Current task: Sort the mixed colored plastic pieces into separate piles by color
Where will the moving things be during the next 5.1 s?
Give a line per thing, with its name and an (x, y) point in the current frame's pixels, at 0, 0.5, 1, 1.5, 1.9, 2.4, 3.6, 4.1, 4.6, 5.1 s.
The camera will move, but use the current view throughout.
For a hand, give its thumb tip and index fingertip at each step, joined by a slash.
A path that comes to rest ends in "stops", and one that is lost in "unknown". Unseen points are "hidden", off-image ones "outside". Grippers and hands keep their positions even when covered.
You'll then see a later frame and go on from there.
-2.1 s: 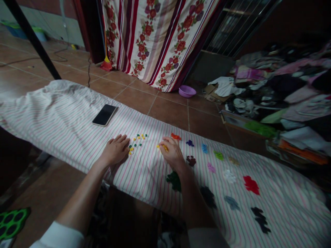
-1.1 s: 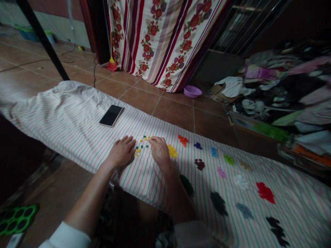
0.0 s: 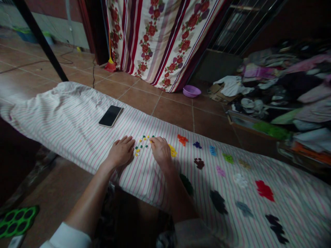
yellow plastic button: (151, 139) (170, 143) (168, 143) hidden hidden hidden hidden hidden hidden hidden
yellow plastic button: (139, 150) (139, 150) (139, 150) (139, 150) (138, 149) (150, 144) hidden hidden hidden hidden
yellow plastic button: (137, 152) (137, 152) (137, 152) (137, 152) (137, 152) (137, 152) (137, 152) (136, 150) (137, 149) (165, 144)
right hand: (152, 142)/(148, 140) (172, 145)/(167, 142) (172, 146)/(166, 143) (146, 151)/(143, 152) (139, 151)/(135, 152) (152, 146)/(148, 145) (145, 153)/(138, 152) (137, 152)/(133, 150) (139, 151)/(136, 152) (167, 146)/(163, 146)

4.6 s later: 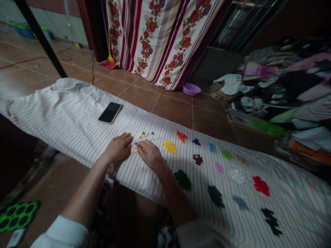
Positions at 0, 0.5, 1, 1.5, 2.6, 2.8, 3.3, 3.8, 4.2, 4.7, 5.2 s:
yellow plastic button: (137, 145) (164, 141) (173, 144) hidden hidden hidden hidden hidden hidden hidden hidden
yellow plastic button: (134, 152) (134, 152) (134, 152) (134, 152) (136, 150) (142, 146) (171, 142) (172, 143) hidden hidden hidden
right hand: (138, 147)/(136, 148) (166, 142)/(163, 142) (176, 146)/(172, 145) (152, 149)/(148, 149) (137, 152)/(133, 150) (146, 149)/(141, 149) (175, 146)/(169, 144) (175, 145)/(170, 143) (164, 144)/(160, 142) (149, 139)/(144, 136) (146, 136)/(144, 135)

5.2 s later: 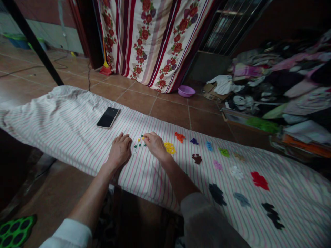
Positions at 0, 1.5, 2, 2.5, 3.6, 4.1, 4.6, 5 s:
yellow plastic button: (143, 138) (172, 146) hidden hidden hidden hidden hidden hidden
yellow plastic button: (139, 140) (139, 140) (139, 140) (138, 138) (169, 144) (171, 143) hidden hidden
right hand: (145, 139)/(143, 138) (174, 148)/(170, 148) (164, 146)/(159, 146) (139, 140)/(137, 140) (171, 145)/(167, 145) (173, 145)/(169, 144) (145, 138)/(141, 138) (140, 139)/(139, 139)

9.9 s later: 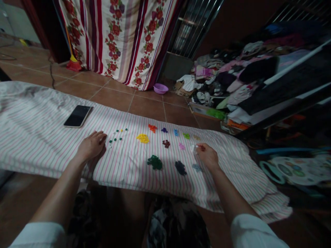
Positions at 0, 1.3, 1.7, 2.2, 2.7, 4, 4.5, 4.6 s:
white plastic button: hidden hidden (114, 132) (113, 130) (113, 130) hidden (195, 148) (195, 148)
right hand: (198, 148)/(196, 146) (166, 137)/(162, 136) (131, 135)/(126, 135) (115, 132)/(112, 133) (115, 131)/(112, 131) unknown

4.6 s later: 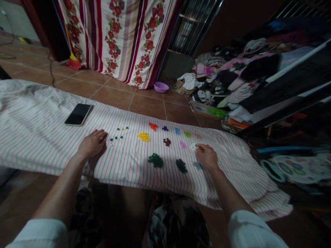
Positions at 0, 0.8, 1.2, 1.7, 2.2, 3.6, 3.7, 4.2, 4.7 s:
dark green plastic button: (122, 137) (122, 137) (122, 137) (122, 137) (122, 137) (122, 137) (122, 137) (124, 136) (157, 148)
right hand: (199, 150)/(195, 147) (198, 147)/(194, 145) (162, 135)/(158, 133) (126, 129)/(123, 127) (124, 128)/(123, 129) (137, 136)/(132, 135) (130, 137)/(125, 136) (127, 137)/(122, 137) (160, 152)/(155, 148)

